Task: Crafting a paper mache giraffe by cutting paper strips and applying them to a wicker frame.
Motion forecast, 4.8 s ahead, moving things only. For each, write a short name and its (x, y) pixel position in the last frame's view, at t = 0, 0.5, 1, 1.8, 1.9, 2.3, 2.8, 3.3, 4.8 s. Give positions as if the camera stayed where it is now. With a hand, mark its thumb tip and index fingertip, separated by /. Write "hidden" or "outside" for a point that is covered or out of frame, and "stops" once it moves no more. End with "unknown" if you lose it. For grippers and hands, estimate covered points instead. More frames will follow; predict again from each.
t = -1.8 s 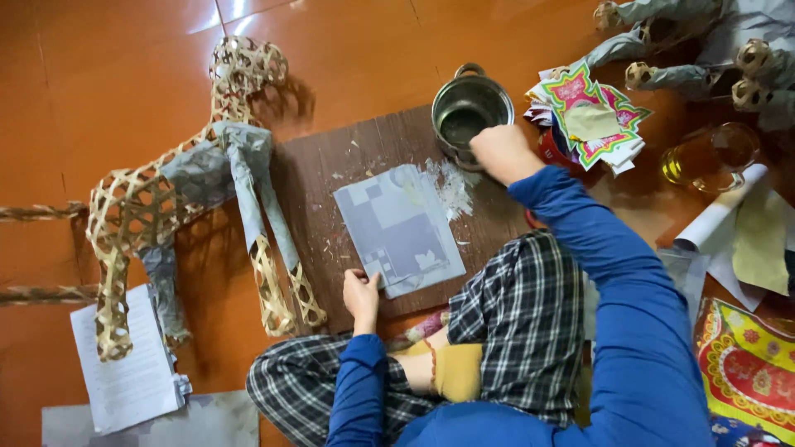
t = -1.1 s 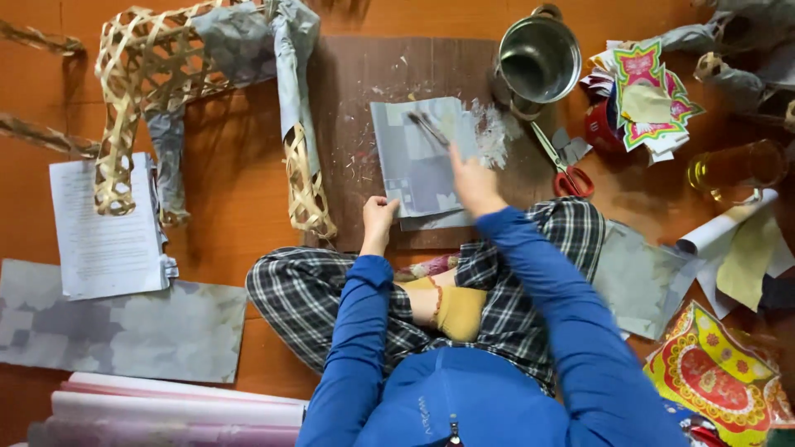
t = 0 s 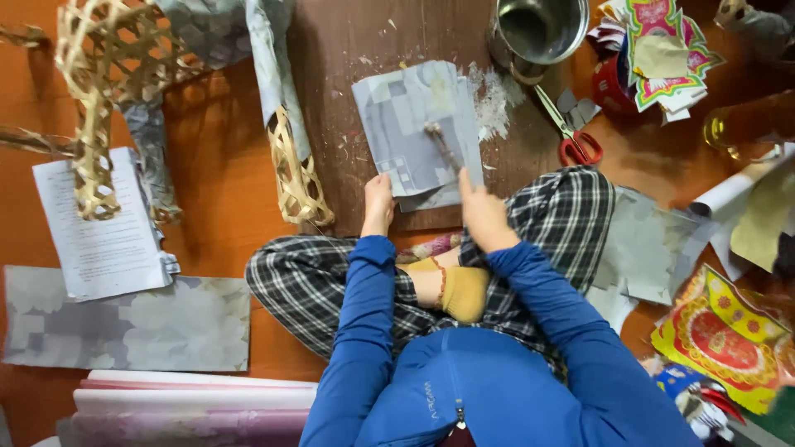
glue brush: (445, 149) (383, 122) (455, 112) (558, 69) stops
gray patterned paper sheet: (409, 130) (410, 131) (411, 130) (420, 138) (421, 133) (419, 127) (415, 128) (415, 127) (462, 230)
wicker giraffe frame partly covered in gray paper: (174, 35) (174, 35) (174, 35) (174, 35) (174, 35) (174, 35) (174, 35) (174, 35) (200, 68)
left hand: (386, 173)/(392, 173) (387, 176)/(392, 178) (388, 175)/(393, 175) (400, 180)/(402, 185) (402, 180)/(401, 182) (392, 169)/(399, 173) (418, 182)/(403, 171) (409, 187)/(407, 183) (106, 186)/(131, 177)
right hand: (474, 201)/(464, 171) (423, 160)/(408, 134) (478, 142)/(473, 136) (475, 136)/(467, 124) (432, 189)/(427, 159) (425, 184)/(419, 179) (423, 186)/(423, 182) (433, 185)/(425, 180) (496, 207)/(495, 199)

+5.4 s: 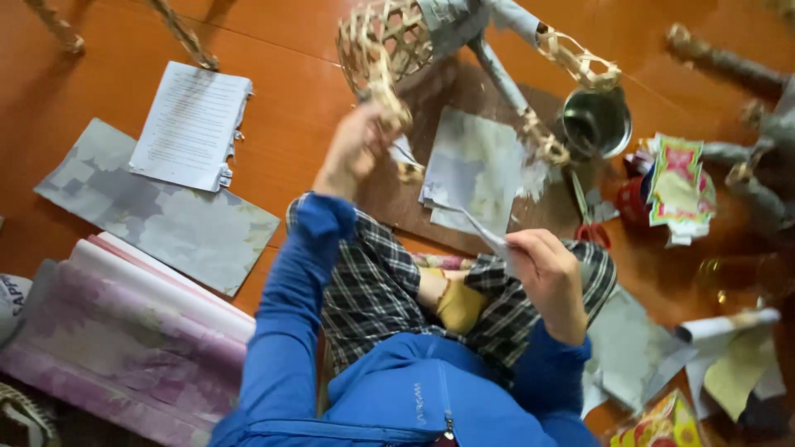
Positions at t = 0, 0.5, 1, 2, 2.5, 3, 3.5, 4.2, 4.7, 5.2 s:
gray patterned paper sheet: (487, 233) (462, 232) (420, 192) (420, 179) (418, 185) (414, 153) (422, 165) (425, 163) (421, 161) (418, 168)
wicker giraffe frame partly covered in gray paper: (429, 31) (432, 77) (440, 62) (448, 53) (439, 63) (442, 63) (446, 70) (448, 64) (439, 71) (443, 72)
left hand: (386, 108)/(388, 99) (411, 205)/(403, 184) (403, 122)/(401, 97) (399, 106)/(404, 86) (402, 142)/(385, 119) (431, 155)/(396, 145) (446, 169)/(397, 146) (450, 164)/(406, 143) (449, 164)/(404, 145) (441, 173)/(419, 155)
right hand: (513, 246)/(508, 238) (446, 162)/(443, 160) (399, 103)/(407, 109) (387, 135)/(402, 99) (400, 138)/(411, 120) (429, 173)/(426, 151) (559, 140)/(590, 125) (514, 97)/(518, 99) (517, 119)/(512, 121) (520, 127)/(516, 102)

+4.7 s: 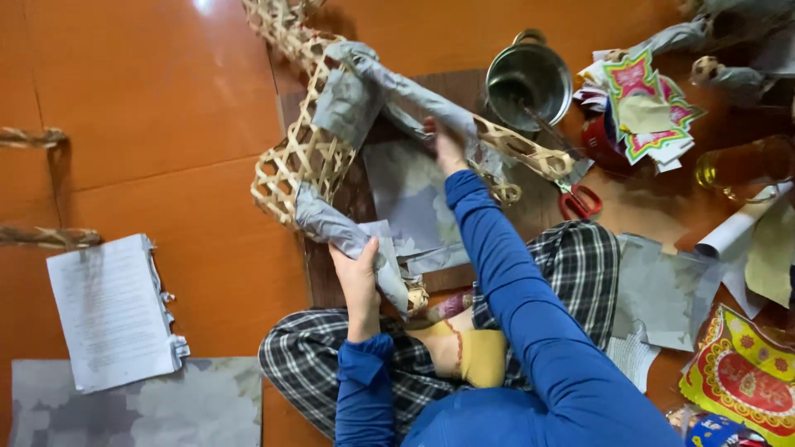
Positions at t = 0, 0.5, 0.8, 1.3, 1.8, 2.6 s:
gray patterned paper sheet: (355, 242) (357, 248) (353, 236) (352, 246) (331, 234) (336, 244)
wicker giraffe frame partly covered in gray paper: (329, 130) (332, 133) (326, 124) (324, 146) (312, 154) (330, 154)
left hand: (383, 235)/(331, 231) (381, 244)/(352, 230) (378, 239)/(354, 228) (375, 243)/(353, 232) (344, 244)/(349, 232) (353, 233)/(361, 229)
right hand: (432, 124)/(430, 127) (437, 138)/(422, 115) (411, 199)/(396, 176) (377, 234)/(378, 230) (356, 273)/(342, 250) (367, 302)/(367, 256)

